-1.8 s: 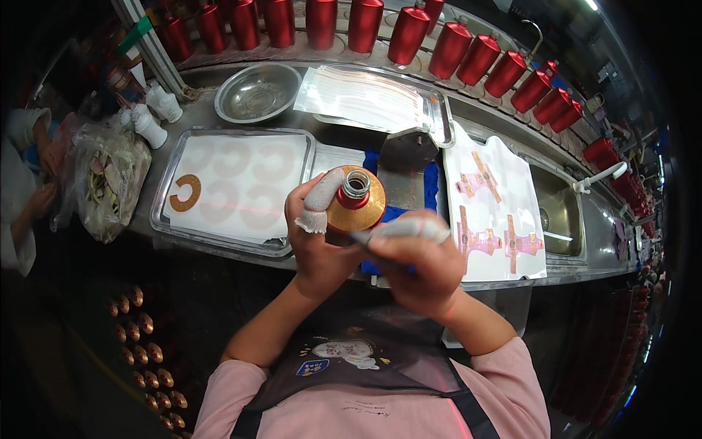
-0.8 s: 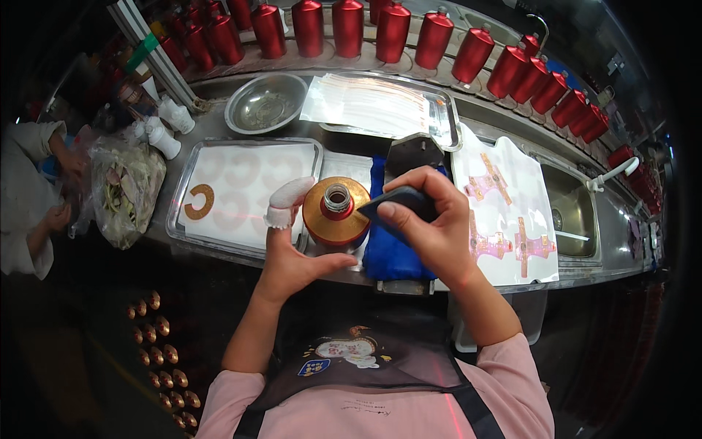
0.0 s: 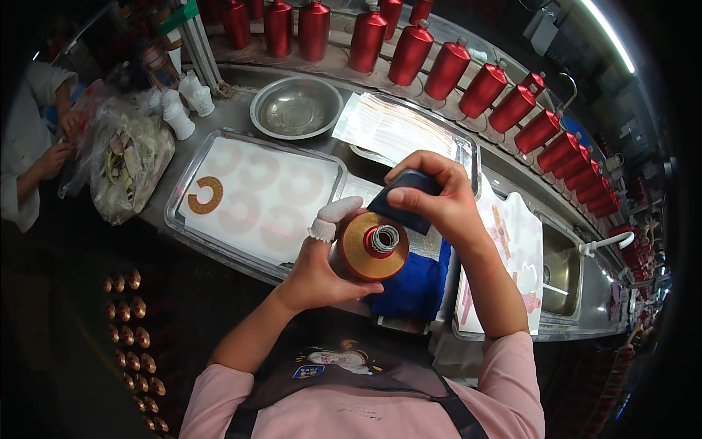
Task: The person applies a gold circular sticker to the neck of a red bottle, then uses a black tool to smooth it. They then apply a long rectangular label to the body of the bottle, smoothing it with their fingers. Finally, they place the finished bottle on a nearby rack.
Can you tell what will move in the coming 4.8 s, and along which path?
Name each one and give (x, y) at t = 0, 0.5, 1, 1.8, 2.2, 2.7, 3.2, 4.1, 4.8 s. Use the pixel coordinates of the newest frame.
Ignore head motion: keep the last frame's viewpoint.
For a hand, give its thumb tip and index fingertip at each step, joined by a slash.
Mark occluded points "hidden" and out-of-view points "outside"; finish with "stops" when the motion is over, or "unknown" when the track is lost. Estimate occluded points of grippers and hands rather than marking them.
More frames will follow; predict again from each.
red bottle with gold shoulder: (367, 248) (369, 245) (372, 235) (367, 231) (407, 274) (413, 262) (408, 255) stops
dark flat squeegee: (404, 198) (403, 196) (367, 298) hidden hidden hidden (469, 300) (492, 274) (489, 223)
white decal backing sheet: (395, 135) (395, 135) (395, 135) (395, 135) (395, 135) (395, 135) (380, 149) (410, 138) (443, 136)
thin gold decal strip: hidden hidden hidden hidden hidden hidden hidden (430, 114) (474, 110)
left hand: (377, 291)/(356, 206) (379, 289)/(354, 198) (392, 265)/(356, 232) (390, 257)/(354, 177) (438, 270)/(403, 218) (447, 259)/(399, 208) (334, 115)/(331, 96) (406, 98)/(418, 75) (425, 66)/(420, 28)
right hand: (384, 200)/(386, 183) (390, 196)/(395, 183) (372, 307)/(367, 299) (409, 310)/(425, 272) (406, 336)/(437, 289) (410, 329)/(437, 276) (450, 299)/(461, 262) (484, 253)/(493, 225) (488, 179)/(484, 175)

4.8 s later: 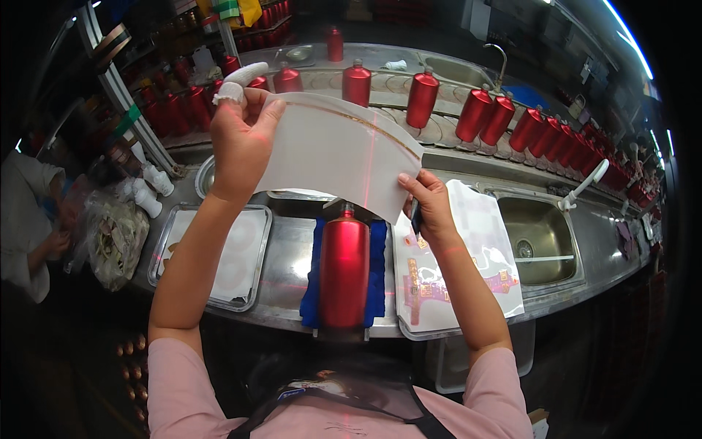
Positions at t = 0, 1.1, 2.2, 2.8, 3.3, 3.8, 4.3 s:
dark flat squeegee: (417, 217) (379, 188) (372, 186) (368, 186) (373, 188) (384, 183) (390, 182)
white decal backing sheet: (338, 150) (322, 175) (317, 172) (316, 170) (318, 169) (326, 168) (334, 176)
thin gold decal strip: (351, 116) (322, 155) (320, 146) (319, 143) (319, 142) (324, 143) (339, 151)
left hand: (279, 101)/(266, 70) (278, 151)/(272, 147) (281, 142)/(274, 138) (289, 143)/(285, 131) (283, 136)/(280, 126) (288, 132)/(284, 123) (278, 141)/(274, 132)
right hand: (401, 174)/(399, 172) (359, 162)/(360, 164) (354, 160)/(354, 157) (348, 161)/(357, 163) (355, 162)/(355, 159) (364, 156)/(366, 148) (369, 160)/(369, 153)

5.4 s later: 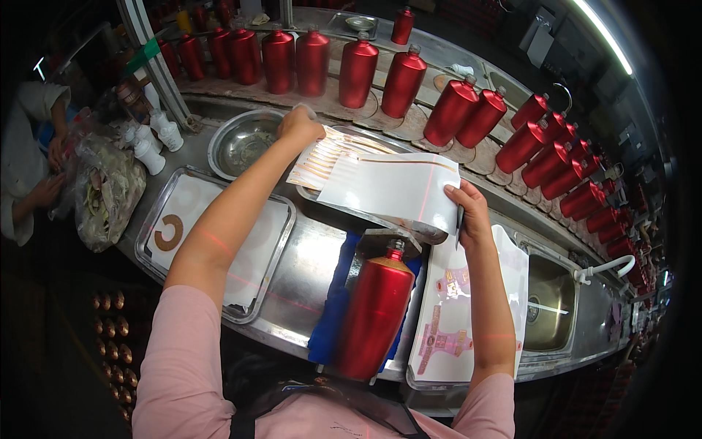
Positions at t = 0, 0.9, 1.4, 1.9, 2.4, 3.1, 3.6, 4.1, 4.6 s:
dark flat squeegee: (460, 222) (449, 234) (444, 239) hidden hidden hidden hidden hidden (520, 335)
white decal backing sheet: (391, 187) (389, 195) (384, 194) (376, 196) (375, 193) (373, 190) (386, 192) (406, 171) (424, 264)
thin gold decal strip: (406, 162) (415, 174) (409, 169) hidden hidden hidden hidden (416, 127) (456, 207)
left hand: (318, 133)/(310, 116) (376, 151)/(382, 152) (373, 156)/(376, 157) (368, 158)/(379, 152) (361, 146)/(386, 133) (407, 146)/(403, 153) (383, 118)/(378, 129) (316, 137)/(323, 103) (321, 176)/(325, 130)
right hand: (447, 189)/(444, 180) (440, 198)/(440, 187) (439, 203)/(440, 193) (434, 219)/(423, 213) (434, 218)/(426, 211) (431, 221)/(420, 213) (433, 216)/(429, 205) (491, 193)/(488, 180) (533, 279)/(536, 261)

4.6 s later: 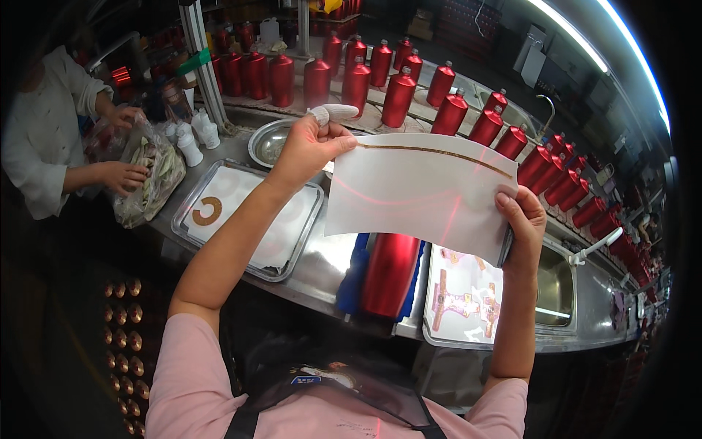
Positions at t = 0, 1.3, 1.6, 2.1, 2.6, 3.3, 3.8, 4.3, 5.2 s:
red bottle with gold shoulder: (391, 269) (391, 269) (391, 269) (391, 269) (391, 269) (391, 269) (394, 255) stops
dark flat squeegee: (506, 246) hidden (512, 403) (477, 338) (426, 328) hidden hidden (433, 344) (429, 350)
white decal backing sheet: (422, 192) (522, 393) hidden hidden hidden hidden hidden hidden hidden
thin gold decal strip: (437, 151) (477, 298) (458, 282) (433, 284) (383, 313) (382, 310) (397, 309) (404, 307) (406, 310)
left hand: (354, 140)/(356, 115) (481, 231)/(495, 209) (474, 209)/(486, 172) (413, 272)/(426, 233) (358, 306)/(360, 281) (371, 309)/(371, 261) (377, 306)/(366, 251) (384, 304)/(370, 253) (386, 305)/(369, 255)
right hand: (501, 198)/(500, 187) (555, 403)/(555, 401) (532, 375)/(537, 375) (450, 294)/(445, 295) (404, 319)/(408, 321) (407, 313)/(410, 316) (427, 308)/(428, 315) (431, 307)/(433, 315) (426, 313)/(429, 320)

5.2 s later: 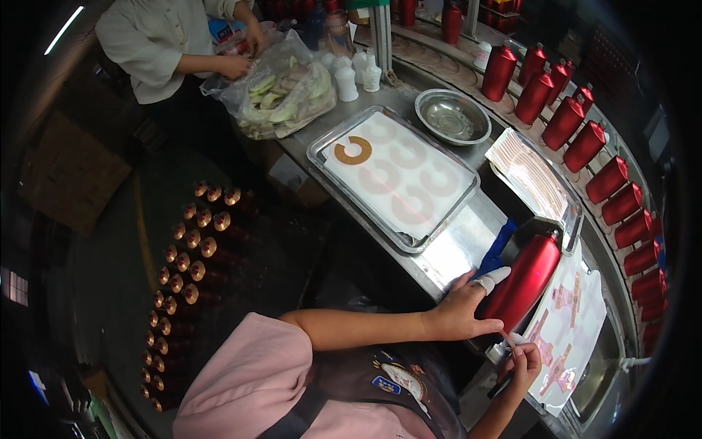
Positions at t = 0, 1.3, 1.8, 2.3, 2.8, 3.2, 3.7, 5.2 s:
thin gold decal strip: (507, 337) (497, 331) stops
left hand: (496, 325)/(505, 268) (490, 314)/(500, 268) (492, 313)/(500, 265) (495, 322)/(507, 272) (491, 312)/(501, 268) (493, 319)/(504, 271) (492, 320)/(505, 272) (468, 331)/(490, 323)

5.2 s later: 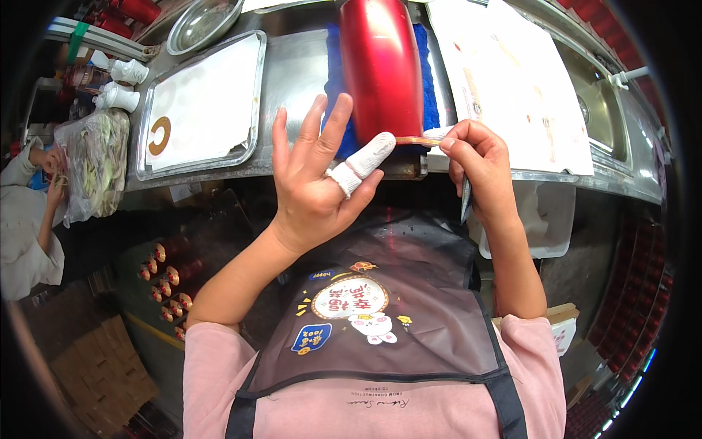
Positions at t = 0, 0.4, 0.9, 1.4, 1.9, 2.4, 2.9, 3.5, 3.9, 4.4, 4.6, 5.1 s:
red bottle with gold shoulder: (382, 63) (381, 64) (382, 64) (384, 66) (382, 65) (385, 68) (385, 66) (386, 70) (387, 69) (388, 71) (391, 71) (402, 59)
dark flat squeegee: (465, 199) (464, 198) (466, 202) (469, 201) (461, 203) (474, 204) (465, 201) (474, 213) (473, 207) (477, 218) hidden hidden
thin gold decal strip: (408, 140) (431, 141) (396, 141) (408, 141) (403, 142) (405, 144) (401, 144) (405, 149) (396, 148) (406, 152) (411, 152) hidden
left hand: (370, 173)/(383, 144) (395, 162)/(406, 142) (370, 165)/(362, 118) (369, 169)/(384, 143) (396, 148)/(390, 88) (368, 175)/(369, 141) (399, 160)/(417, 136) (373, 181)/(370, 144) (388, 167)/(414, 141) (381, 177)/(378, 136) (376, 181)/(386, 149) (426, 157)/(424, 146)
right hand: (444, 137)/(445, 145) (442, 136)/(444, 146) (439, 143)/(444, 152) (443, 141)/(449, 148) (430, 147)/(436, 151) (449, 146)/(456, 154) (439, 145)/(445, 151) (445, 151)/(452, 157) (442, 148)/(449, 155) (445, 159)/(454, 165) (452, 158)/(460, 160) (463, 140)/(474, 146)

